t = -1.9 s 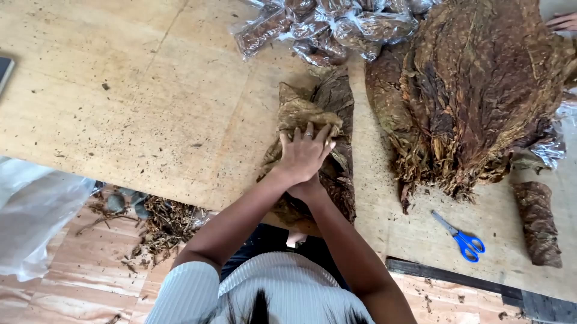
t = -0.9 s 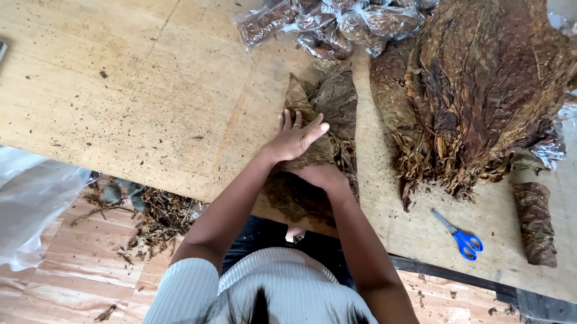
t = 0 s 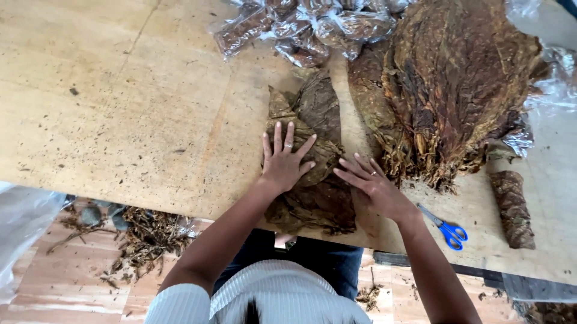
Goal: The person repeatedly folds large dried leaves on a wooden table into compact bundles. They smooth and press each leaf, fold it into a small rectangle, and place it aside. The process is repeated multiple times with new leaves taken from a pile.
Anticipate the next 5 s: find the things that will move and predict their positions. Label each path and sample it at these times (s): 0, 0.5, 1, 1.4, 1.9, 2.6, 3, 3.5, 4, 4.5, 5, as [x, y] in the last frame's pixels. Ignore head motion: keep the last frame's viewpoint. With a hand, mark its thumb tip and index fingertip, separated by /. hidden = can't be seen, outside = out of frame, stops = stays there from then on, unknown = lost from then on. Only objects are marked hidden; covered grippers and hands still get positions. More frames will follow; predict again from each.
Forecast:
olive-brown dried tobacco leaf: [308, 157] [313, 159] [312, 113] [311, 114] [304, 108] [303, 96] [314, 92] [283, 121] [282, 127] [282, 144] [284, 134]
left hand: [315, 162]/[314, 135] [320, 153]/[325, 132] [287, 139]/[284, 134] [287, 121]/[282, 118] [278, 113]/[258, 90] [322, 121]/[314, 121] [278, 110]/[283, 108] [251, 158]/[235, 145] [255, 163]/[261, 145] [259, 159]/[255, 153] [259, 130]/[255, 130]
right hand: [357, 189]/[332, 170] [351, 179]/[335, 162] [343, 111]/[345, 128] [345, 109]/[357, 104] [289, 144]/[294, 121] [337, 166]/[334, 153] [350, 164]/[354, 155] [289, 164]/[290, 144] [291, 177]/[292, 154] [313, 168]/[314, 154] [305, 172]/[305, 154]

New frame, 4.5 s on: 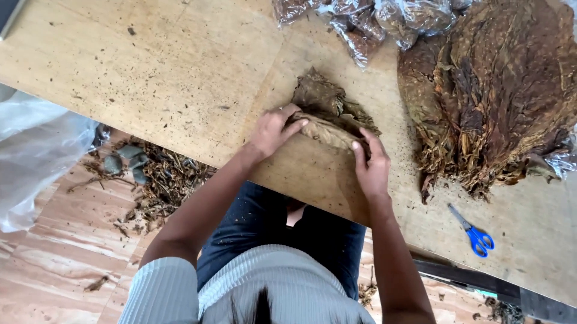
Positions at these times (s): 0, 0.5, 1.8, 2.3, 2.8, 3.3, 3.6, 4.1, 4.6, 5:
olive-brown dried tobacco leaf: [330, 115] [330, 106] [351, 109] [396, 159] [506, 209] [387, 142] outside outside outside outside
dark reddish-brown dried tobacco leaf: [512, 81] [512, 81] [512, 81] [512, 81] [512, 81] [512, 81] [512, 81] [512, 81] [524, 69] [536, 58]
left hand: [304, 126]/[301, 120] [305, 100]/[300, 100] [330, 86]/[341, 64] [370, 136]/[381, 123] [449, 200]/[472, 208] [337, 115]/[353, 118] outside [172, 18]/[163, 6] [272, 59]/[272, 22] [304, 155]/[315, 132]
right hand: [355, 145]/[359, 131] [346, 148]/[350, 130] [390, 139]/[366, 135] [422, 184]/[419, 173] [428, 212]/[480, 187] [402, 183]/[411, 160] [448, 171]/[463, 154] [471, 171]/[482, 161] [485, 155]/[493, 153] [507, 135]/[514, 109]

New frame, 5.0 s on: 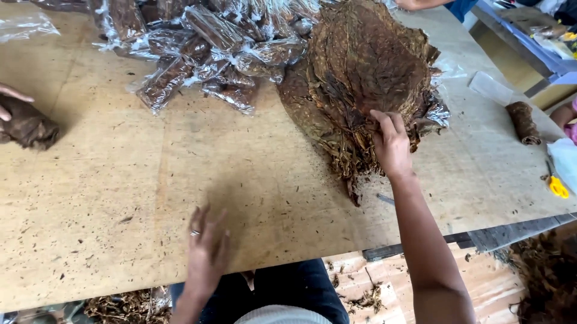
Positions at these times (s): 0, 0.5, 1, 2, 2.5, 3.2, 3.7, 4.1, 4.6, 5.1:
dark reddish-brown dried tobacco leaf: [370, 65] [368, 59] [260, 34] [212, 198] [262, 183] [240, 194] stops
left hand: [227, 233]/[225, 210] [231, 236]/[229, 224] [227, 234]/[224, 222] [169, 231]/[172, 229] [266, 207]/[252, 178] [265, 220]/[266, 208] [272, 230]/[261, 209] [252, 163]/[239, 162] [256, 151]/[254, 151] [233, 165]/[230, 161]
right hand: [383, 131]/[374, 111] [377, 113]/[371, 100] [241, 34]/[260, 42] [304, 163]/[313, 162] [307, 169]/[309, 162] [253, 198]/[236, 181] [252, 201]/[233, 183] [225, 233]/[223, 195] [232, 238]/[224, 201] [234, 235]/[224, 204]

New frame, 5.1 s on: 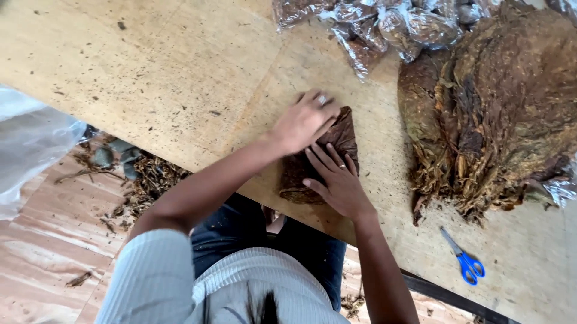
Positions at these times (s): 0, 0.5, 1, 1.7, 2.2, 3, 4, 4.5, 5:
dark reddish-brown dried tobacco leaf: [318, 155] [324, 157] [325, 150] [325, 141] [326, 137] [330, 135] outside outside outside
speckled brown dried tobacco leaf with holes: [518, 95] [518, 95] [518, 95] [518, 95] [518, 95] [518, 95] [518, 95] [518, 95] [532, 96]
left hand: [334, 120]/[333, 115] [298, 152]/[301, 149] [303, 191]/[310, 171] [303, 150]/[295, 134] [304, 160]/[310, 144] [305, 131]/[300, 120] [165, 3]/outside unknown
right hand: [302, 184]/[305, 152] [324, 182]/[326, 155] [334, 222]/[330, 160] [339, 148]/[344, 140] [339, 162]/[335, 148] [356, 127]/[362, 126] [433, 196]/[444, 189] [480, 215]/[481, 211] [488, 191]/[493, 196]

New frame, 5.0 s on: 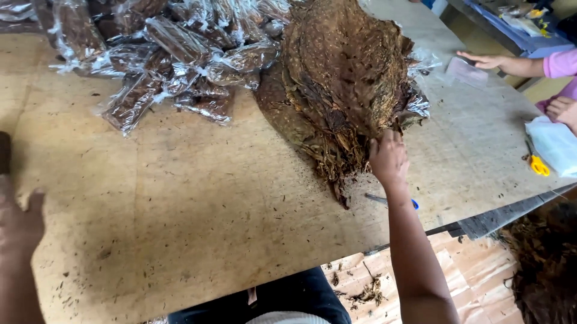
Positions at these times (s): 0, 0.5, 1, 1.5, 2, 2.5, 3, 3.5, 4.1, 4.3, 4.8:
speckled brown dried tobacco leaf with holes: [347, 63] [319, 89] [304, 111] [129, 145] [225, 183] [228, 187] [192, 213] [181, 213] [183, 208] [187, 206] [210, 194]
left hand: [48, 189]/[15, 173] [248, 211]/[256, 198] [183, 239]/[211, 225] [204, 247]/[183, 205] [84, 273]/[106, 254] [185, 246]/[185, 240] [110, 277]/[91, 277] [107, 258]/[111, 268] [120, 246]/[106, 252] [125, 241]/[128, 236] [202, 213]/[195, 185]
right hand: [371, 146]/[377, 146] [269, 220]/[269, 213] [246, 190]/[224, 178] [151, 100]/[144, 99] [340, 124]/[330, 124] [233, 124]/[247, 121] [105, 271]/[106, 231] [165, 235]/[145, 205] [166, 258]/[161, 225] [166, 265]/[161, 229] [197, 248]/[195, 229]

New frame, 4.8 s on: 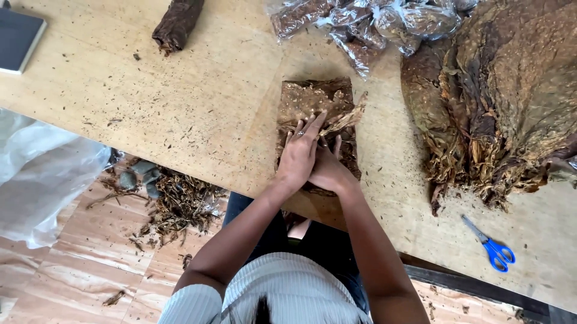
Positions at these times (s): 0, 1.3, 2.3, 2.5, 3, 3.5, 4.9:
speckled brown dried tobacco leaf with holes: [317, 131] [321, 140] [324, 115] [319, 114] [321, 112] [332, 132] [333, 113]
left hand: [314, 140]/[324, 113] [277, 161]/[301, 144] [291, 126]/[284, 144] [287, 132]/[282, 116] [310, 148]/[320, 130] [313, 154]/[322, 140] [311, 168]/[314, 150]
right hand: [294, 166]/[296, 151] [338, 152]/[332, 129] [362, 126]/[360, 139] [355, 118]/[357, 122] [364, 117]/[367, 107] [347, 164]/[347, 144] [355, 119]/[365, 117]

